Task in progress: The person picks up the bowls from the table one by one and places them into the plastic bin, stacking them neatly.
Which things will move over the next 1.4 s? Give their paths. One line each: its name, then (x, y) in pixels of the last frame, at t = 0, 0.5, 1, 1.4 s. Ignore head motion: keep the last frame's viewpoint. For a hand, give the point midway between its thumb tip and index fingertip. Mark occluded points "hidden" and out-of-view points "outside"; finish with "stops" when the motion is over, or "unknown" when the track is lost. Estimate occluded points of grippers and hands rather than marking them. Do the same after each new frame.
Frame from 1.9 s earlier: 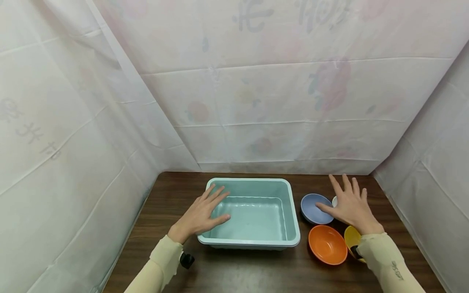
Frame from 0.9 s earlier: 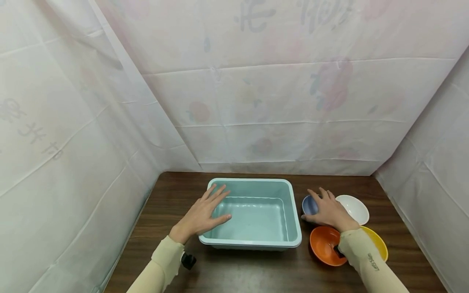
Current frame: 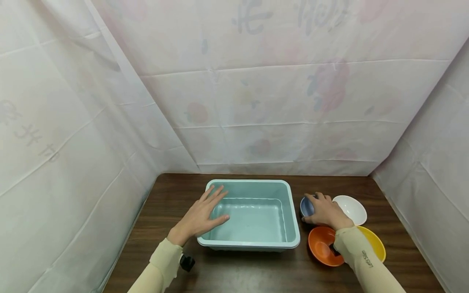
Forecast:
blue bowl: (316, 209) (316, 207) (315, 199) (317, 190)
right hand: (298, 208) (297, 205) (297, 195) (299, 188)

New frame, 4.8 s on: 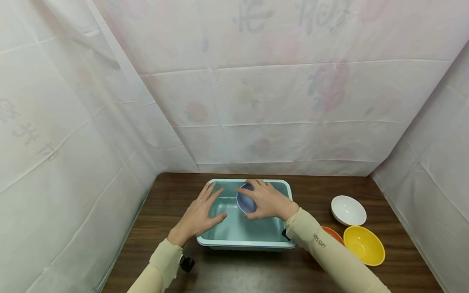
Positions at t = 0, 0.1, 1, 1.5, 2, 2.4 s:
blue bowl: (253, 199) (252, 199) (245, 208) (241, 211) stops
right hand: (234, 204) (233, 205) (226, 217) (223, 221) stops

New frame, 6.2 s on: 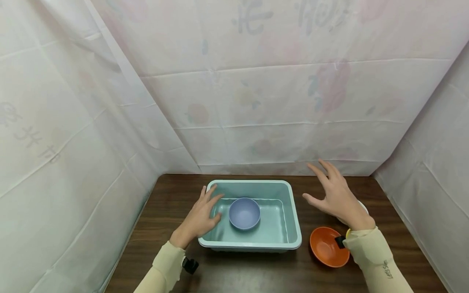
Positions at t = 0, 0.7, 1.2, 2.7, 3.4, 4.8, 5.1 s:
orange bowl: (330, 247) (330, 247) (330, 247) (329, 246) (327, 245) (329, 219) (329, 211)
right hand: (300, 180) (309, 206) (313, 222) (307, 249) (305, 248) (307, 219) (308, 211)

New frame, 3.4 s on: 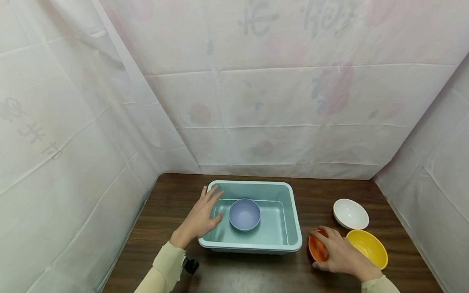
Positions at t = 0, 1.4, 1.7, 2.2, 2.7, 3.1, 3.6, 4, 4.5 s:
orange bowl: (327, 247) (330, 222) (330, 214) (327, 203) (319, 195) (312, 193) (305, 190) (300, 189) (290, 187)
right hand: (305, 250) (308, 221) (309, 213) (307, 203) (298, 196) (291, 193) (283, 192) (277, 192) (268, 191)

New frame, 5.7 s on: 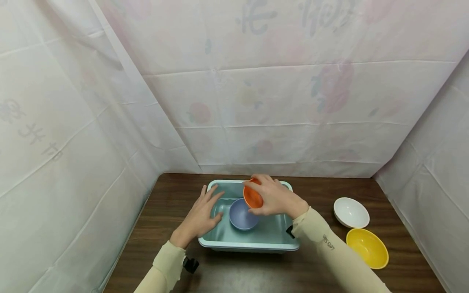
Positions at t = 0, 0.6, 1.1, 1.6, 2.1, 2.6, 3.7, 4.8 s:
orange bowl: (260, 194) (250, 202) (247, 208) (246, 211) (245, 212) (246, 213) stops
right hand: (239, 198) (231, 209) (227, 215) (226, 219) (225, 221) (228, 222) stops

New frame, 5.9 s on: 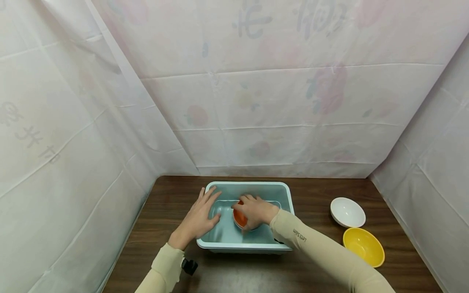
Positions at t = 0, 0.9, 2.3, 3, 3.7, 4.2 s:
right hand: (230, 221) (235, 207) (278, 195) (307, 203) (338, 216) (355, 226)

